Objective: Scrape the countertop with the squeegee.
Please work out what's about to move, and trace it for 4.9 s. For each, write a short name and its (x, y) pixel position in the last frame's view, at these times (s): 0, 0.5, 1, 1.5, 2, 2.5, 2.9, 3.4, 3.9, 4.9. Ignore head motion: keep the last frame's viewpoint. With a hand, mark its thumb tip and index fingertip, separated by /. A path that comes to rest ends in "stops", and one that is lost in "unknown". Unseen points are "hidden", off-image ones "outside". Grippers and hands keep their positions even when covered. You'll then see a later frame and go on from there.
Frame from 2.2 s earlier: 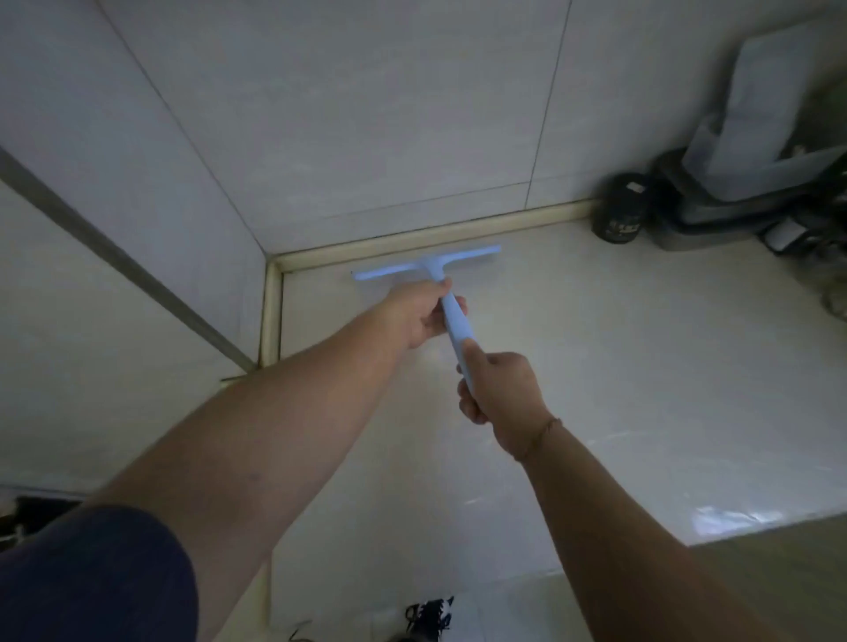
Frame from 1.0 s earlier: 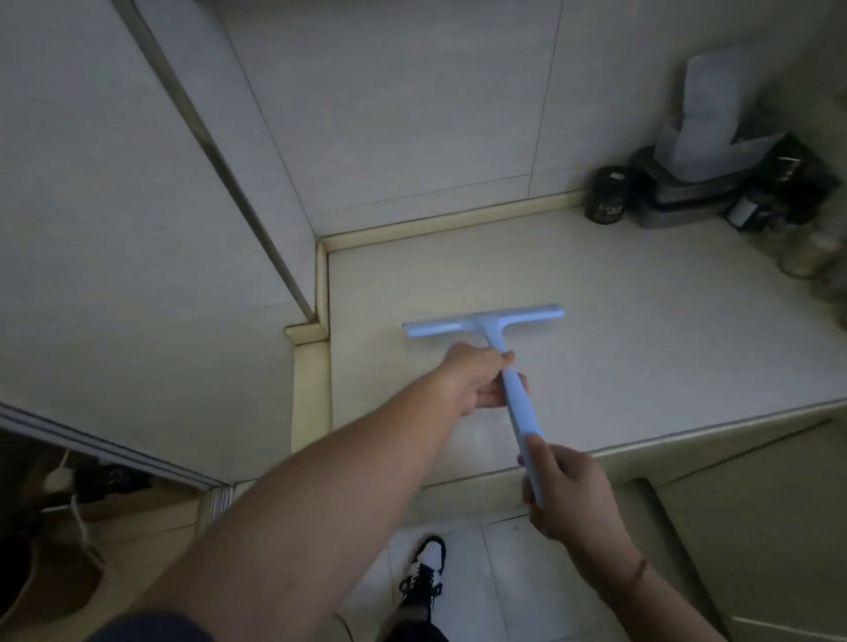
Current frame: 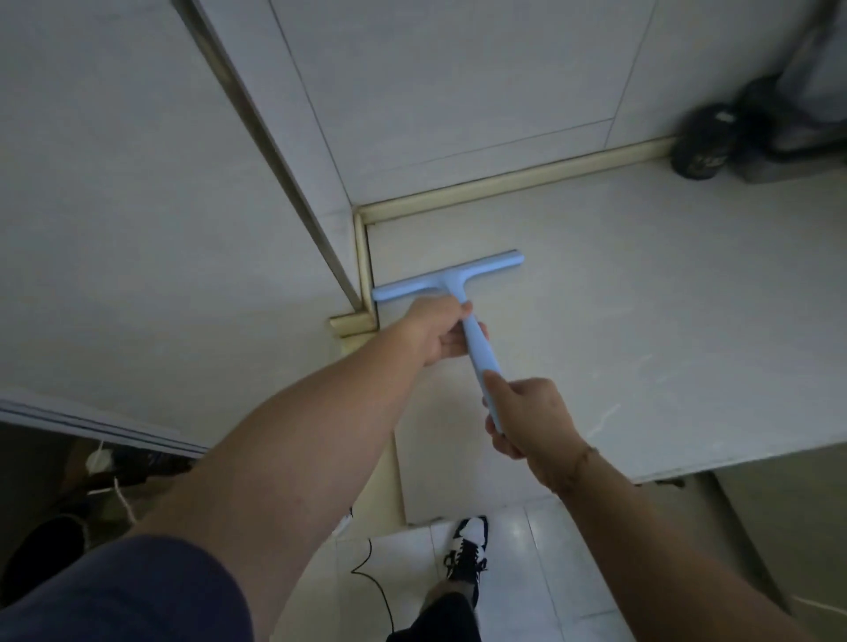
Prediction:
light blue plastic squeegee: (466, 312) (517, 463) (488, 276) (425, 240) (431, 251) (435, 253) (537, 234) (648, 213) (648, 211) (715, 228)
left hand: (471, 311)/(474, 319) (527, 464)/(526, 475) (515, 279)/(521, 285) (437, 228)/(448, 232) (437, 240)/(441, 245) (442, 243)/(443, 252) (546, 225)/(554, 224) (660, 204)/(669, 205) (662, 199)/(664, 204) (731, 223)/(733, 232)
right hand: (488, 376)/(485, 411) (551, 589)/outside (580, 334)/(598, 329) (509, 213)/(504, 209) (510, 227)/(492, 219) (516, 232)/(499, 229) (628, 220)/(606, 207) (756, 215)/(733, 198) (760, 209)/(737, 191) (831, 266)/(817, 264)

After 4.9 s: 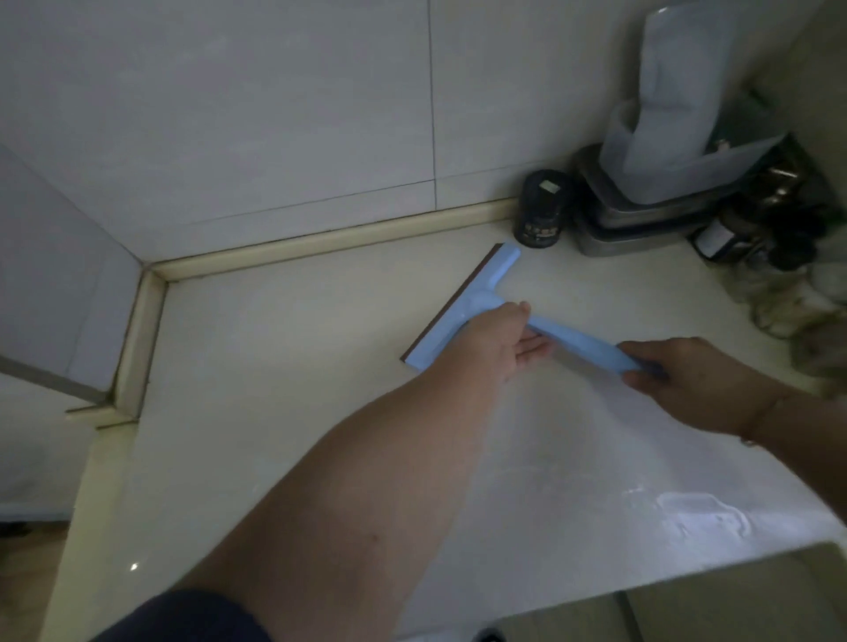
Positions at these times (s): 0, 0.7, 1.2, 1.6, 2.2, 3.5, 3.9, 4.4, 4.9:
light blue plastic squeegee: (519, 316) (567, 377) (512, 410) (448, 441) (370, 448) (161, 563) (165, 591) (171, 618) outside
left hand: (536, 312)/(538, 321) (625, 412)/(654, 446) (538, 472)/(550, 512) (423, 510)/(411, 551) (310, 483)/(292, 522) outside outside outside outside
right hand: (624, 374)/(616, 368) (639, 463)/(657, 469) (494, 398)/(509, 426) (449, 413)/(449, 433) (402, 427)/(372, 450) (199, 518)/(183, 561) (189, 548)/(178, 615) (194, 571)/outside (185, 608)/outside

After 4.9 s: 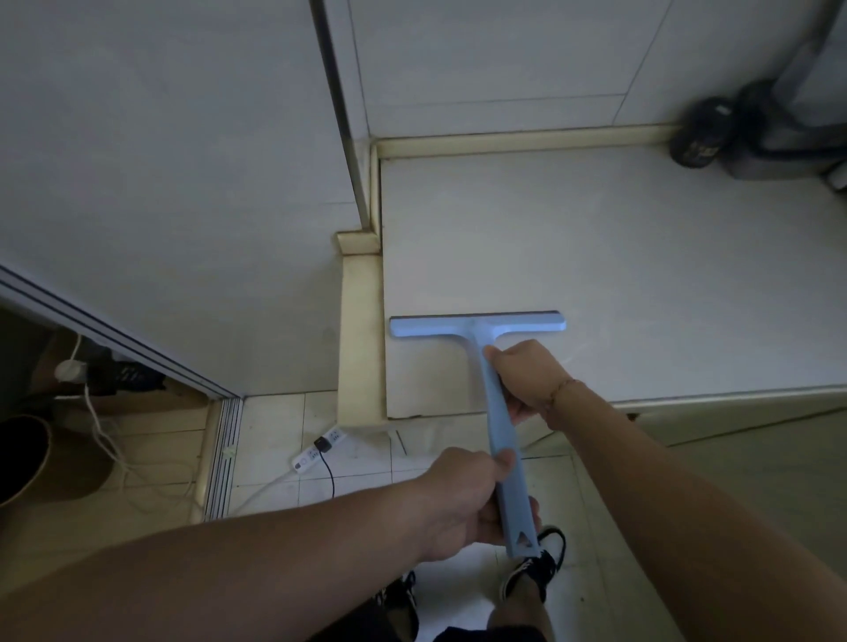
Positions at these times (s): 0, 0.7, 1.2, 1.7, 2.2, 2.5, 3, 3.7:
light blue plastic squeegee: (487, 363) (561, 325) (656, 308) (686, 373) (743, 328) outside (837, 190) outside
left hand: (512, 457)/(517, 484) (583, 436)/(586, 458) (701, 376)/(698, 400) (769, 468)/(758, 500) (799, 455)/(771, 425) outside (821, 184)/(825, 197) (827, 196)/(842, 205)
right hand: (487, 346)/(492, 385) (557, 312)/(563, 355) (644, 290)/(649, 327) (668, 358)/(705, 402) (819, 439)/(798, 444) outside outside outside

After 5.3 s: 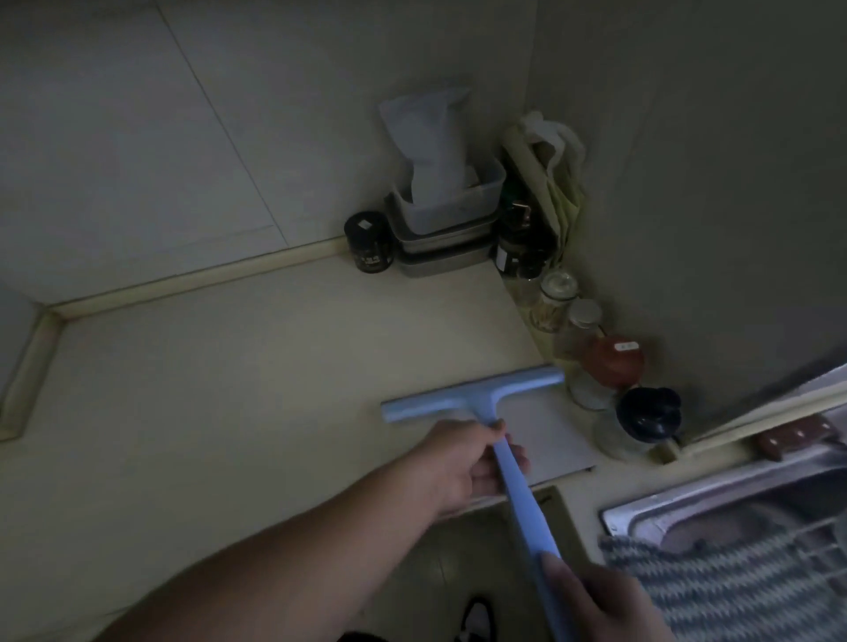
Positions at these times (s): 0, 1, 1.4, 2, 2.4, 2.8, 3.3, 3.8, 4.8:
light blue plastic squeegee: (498, 437) (384, 420) (382, 456) (269, 346) (287, 479) (238, 524) (150, 437) (129, 576) (410, 349)
left hand: (502, 428)/(511, 441) (389, 414)/(400, 424) (392, 449)/(405, 462) (288, 333)/(289, 347) (312, 473)/(315, 493) (275, 497)/(275, 522) (184, 418)/(184, 438) (175, 543)/(180, 575) (421, 352)/(431, 365)
right hand: (569, 497)/(531, 501) (396, 505)/(406, 578) (396, 568)/outside (273, 394)/(278, 425) (279, 594)/outside outside (138, 516)/(137, 557) outside (425, 421)/(419, 451)

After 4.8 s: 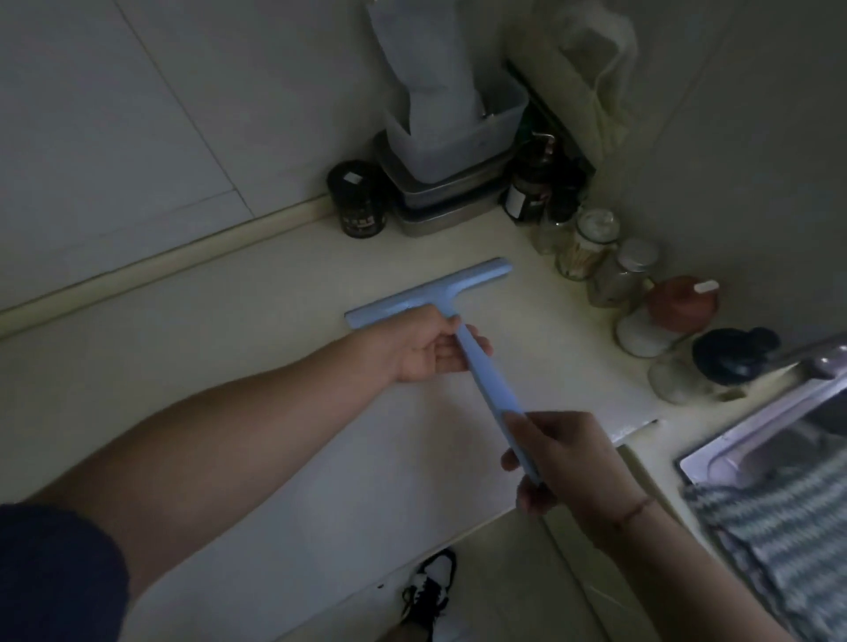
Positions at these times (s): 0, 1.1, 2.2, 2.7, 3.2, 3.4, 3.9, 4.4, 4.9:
light blue plastic squeegee: (458, 326) (508, 302) (489, 562) outside outside outside outside outside hidden
left hand: (460, 326)/(478, 339) (502, 298)/(519, 307) (474, 528)/(510, 522) outside/(125, 634) outside outside outside outside/(4, 474) outside
right hand: (507, 410)/(507, 446) (564, 373)/(559, 406) outside outside outside outside outside outside unknown

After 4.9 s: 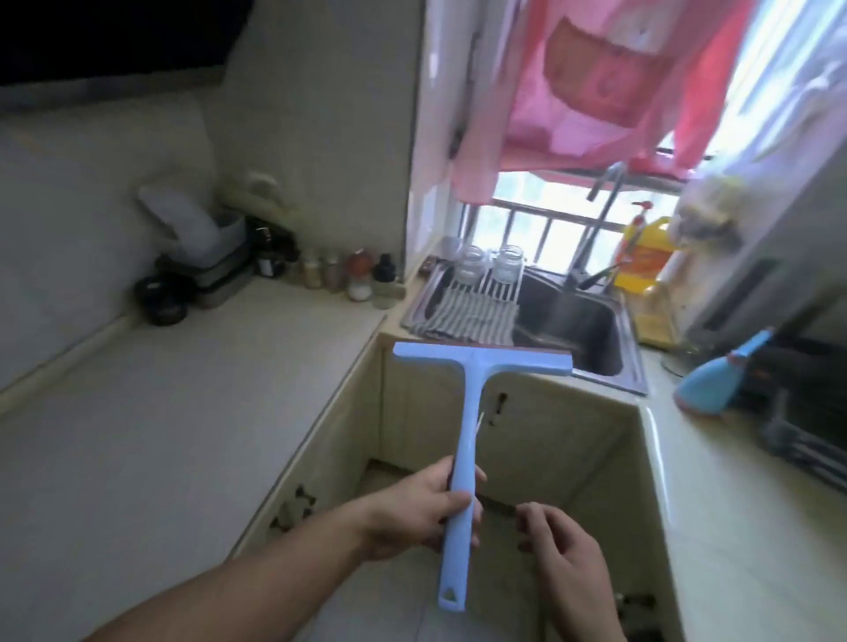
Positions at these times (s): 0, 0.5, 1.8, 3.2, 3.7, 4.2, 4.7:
light blue plastic squeegee: (471, 404) outside outside outside (795, 547) (757, 532) (733, 525)
left hand: (468, 495)/(479, 481) (801, 585)/(782, 598) outside (781, 551)/(771, 560) (720, 529)/(706, 537) (688, 511)/(669, 519) (659, 505)/(638, 512)
right hand: (521, 516)/(506, 525) (816, 576)/(782, 568) outside outside/(833, 575) (791, 561)/(766, 554) (754, 543)/(732, 541) (734, 534)/(707, 536)

